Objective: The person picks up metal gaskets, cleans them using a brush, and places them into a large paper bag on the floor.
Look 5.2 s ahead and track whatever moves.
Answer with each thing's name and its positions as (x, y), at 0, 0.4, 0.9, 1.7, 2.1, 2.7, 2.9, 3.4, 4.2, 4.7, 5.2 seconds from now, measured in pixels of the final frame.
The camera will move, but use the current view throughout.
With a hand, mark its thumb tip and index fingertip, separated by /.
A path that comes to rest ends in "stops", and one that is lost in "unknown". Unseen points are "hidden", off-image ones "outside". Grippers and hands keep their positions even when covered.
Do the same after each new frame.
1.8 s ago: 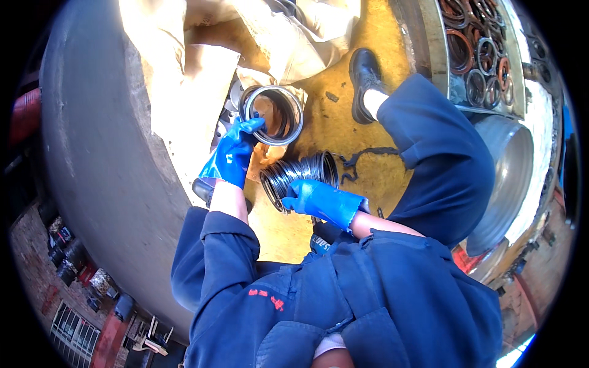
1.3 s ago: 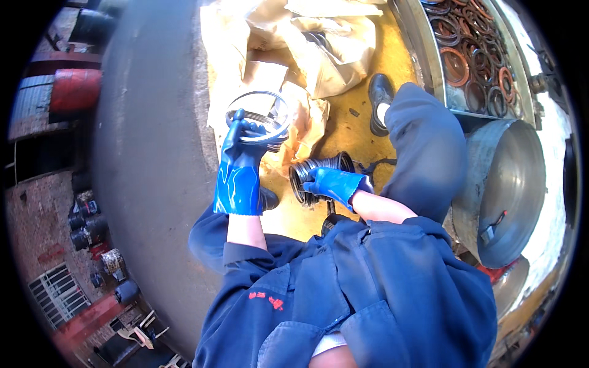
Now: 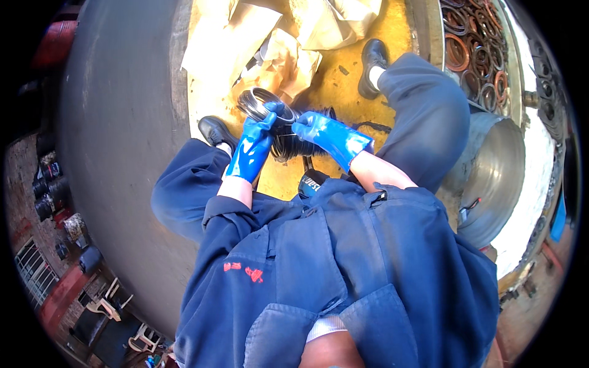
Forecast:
small bunch of dark metal gaskets: (265, 107) (271, 107) (282, 96) (291, 81) (301, 88) (298, 93) (301, 93) (293, 101) (300, 111) (305, 105) (304, 104)
left hand: (278, 119)/(278, 108) (286, 123)/(288, 109) (293, 123)/(299, 107) (305, 96)/(311, 88) (317, 124)/(318, 99) (283, 125)/(286, 104) (285, 118)/(291, 108) (290, 137)/(299, 121) (288, 129)/(287, 110) (298, 135)/(303, 121) (301, 135)/(299, 119)
right hand: (297, 134)/(298, 133) (302, 128)/(303, 126) (306, 111)/(307, 118) (315, 94)/(311, 101) (316, 97)/(311, 102) (317, 97)/(309, 99) (317, 98)/(309, 100) (303, 108)/(301, 109) (332, 107)/(334, 106) (309, 114)/(301, 121) (305, 119)/(298, 126)

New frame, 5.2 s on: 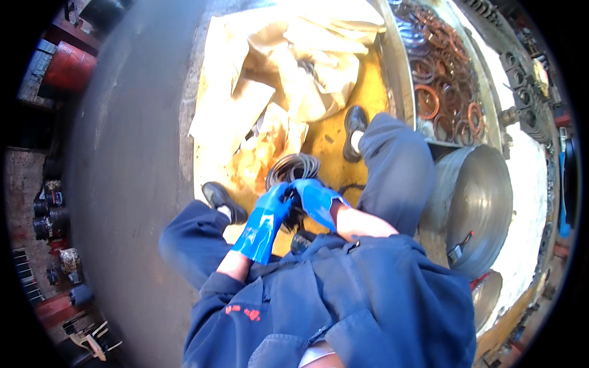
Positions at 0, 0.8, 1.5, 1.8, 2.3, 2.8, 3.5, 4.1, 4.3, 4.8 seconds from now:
small bunch of dark metal gaskets: (293, 171) (287, 158) stops
large stack of dark metal gaskets: (294, 210) (291, 196) (303, 179) (298, 189) (298, 181) (298, 182) (306, 179) (300, 180) (303, 178) (300, 189)
left hand: (290, 198)/(289, 184) (274, 182)/(273, 176) (290, 177)/(289, 181) (286, 179)/(288, 183) (272, 211)/(271, 205) (288, 178)/(280, 181) (286, 202)/(285, 200) (283, 178)/(280, 181) (285, 178)/(286, 180) (294, 179)/(294, 184)
right hand: (294, 185)/(288, 191) (283, 174)/(279, 175) (282, 208)/(282, 202) (303, 192)/(303, 193) (279, 181)/(273, 182) (273, 198)/(273, 199) (290, 180)/(283, 181) (276, 202)/(277, 200) (279, 198)/(278, 198) (292, 119)/(289, 121)

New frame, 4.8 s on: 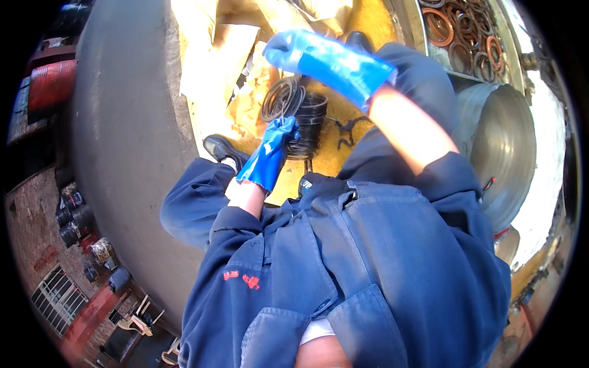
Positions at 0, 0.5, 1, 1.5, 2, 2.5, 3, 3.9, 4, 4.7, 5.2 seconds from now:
small bunch of dark metal gaskets: (283, 99) (262, 104) (179, 81) (193, 89) (199, 88) stops
large stack of dark metal gaskets: (305, 127) (268, 144) (191, 109) (208, 124) (193, 112) stops
bunch of silver metal gaskets: hidden outside outside outside outside outside outside outside outside (242, 120) (195, 123)
left hand: (293, 119)/(295, 124) (246, 106)/(244, 119) (174, 97)/(174, 102) (198, 103)/(199, 102) (176, 50)/(180, 46) (233, 72)/(233, 73) (232, 94)/(230, 92) (236, 63)/(244, 60) (233, 60)/(242, 58) (251, 109)/(259, 102) (164, 112)/(181, 95)
right hand: (272, 55)/(271, 58) (274, 24)/(272, 25) (265, 42)/(268, 40) (271, 94)/(275, 93) (286, 57)/(290, 59) (319, 1)/(327, 3) outside outside outside (284, 118)/(284, 108) (237, 87)/(244, 84)

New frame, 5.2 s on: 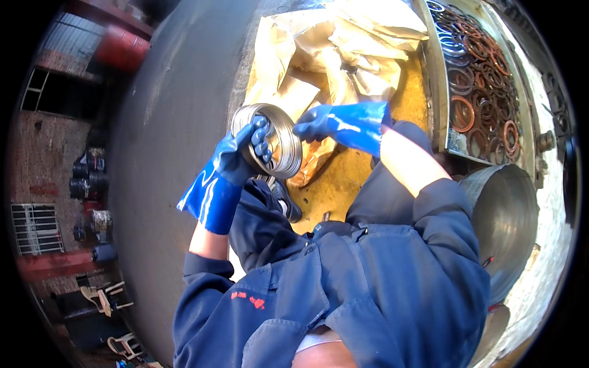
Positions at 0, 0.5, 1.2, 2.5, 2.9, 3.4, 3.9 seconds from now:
bunch of silver metal gaskets: (266, 141) (265, 101) (263, 91) (286, 115) (265, 102) (270, 114) (276, 110)
single thin metal ring: hidden hidden (288, 104) (293, 79) (284, 101) (292, 114) (298, 113)
left hand: (246, 125)/(261, 119) (269, 98)/(277, 98) (270, 91)/(277, 91) (259, 90)/(279, 91) (264, 91)/(272, 94) (267, 104)/(278, 105) (278, 95)/(280, 101)
right hand: (294, 130)/(298, 131) (296, 100)/(300, 107) (307, 104)/(315, 110) (319, 73)/(314, 73) (295, 87)/(292, 91) (289, 96)/(287, 112) (295, 101)/(292, 108)

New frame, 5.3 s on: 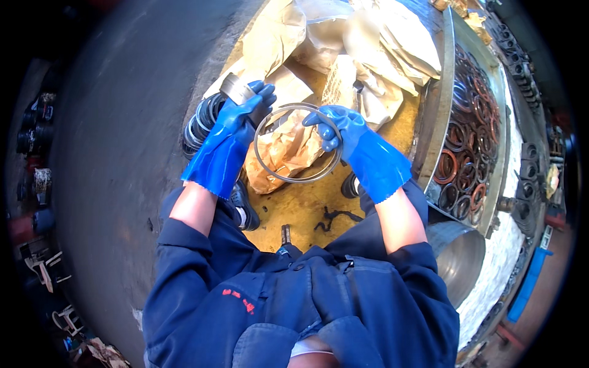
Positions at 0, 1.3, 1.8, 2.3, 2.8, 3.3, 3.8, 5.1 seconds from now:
bunch of silver metal gaskets: (244, 98) (248, 103) (267, 101) (231, 102) (265, 99) (244, 104) (261, 103) (308, 157)
single thin metal ring: (297, 143) (291, 115) (292, 149) (279, 106) (291, 140) (277, 99) (289, 119) (320, 146)
left hand: (259, 98)/(262, 85) (250, 98)/(251, 81) (275, 101)/(288, 85) (260, 95)/(266, 81) (272, 102)/(282, 88) (240, 92)/(242, 78) (244, 79)/(274, 78) (232, 99)/(245, 99)
right hand: (322, 111)/(310, 118) (313, 115)/(301, 115) (306, 123)/(297, 136) (302, 113)/(288, 110) (307, 110)/(291, 121) (292, 115)/(278, 108) (318, 100)/(300, 109) (316, 120)/(306, 124)

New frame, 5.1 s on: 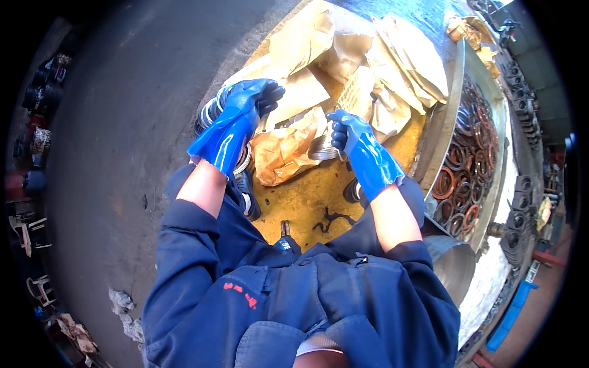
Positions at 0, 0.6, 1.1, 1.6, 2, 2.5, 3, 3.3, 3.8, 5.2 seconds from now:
bunch of silver metal gaskets: (324, 147) (322, 129) (306, 113) (377, 79) (376, 137) (291, 30) outside outside outside (277, 27)
single thin metal ring: (337, 138) (323, 142) (322, 121) (416, 105) (369, 69) (308, 36) outside outside outside (252, 13)
large brown paper bag: (302, 40) (302, 40) (302, 40) (302, 40) (302, 40) (302, 40) (302, 40) (302, 40) (302, 40) (285, 45)
left hand: (263, 82)/(273, 84) (311, 113)/(315, 117) (290, 99)/(296, 108) (89, 201)/(96, 204) (65, 215)/(70, 222) (47, 83)/(48, 89) outside outside outside (264, 24)/(264, 28)
right hand: (337, 113)/(326, 117) (333, 119)/(323, 128) (328, 120)/(322, 126) (424, 83)/(417, 97) (407, 102)/(398, 115) (335, 25)/(321, 36) outside outside outside outside

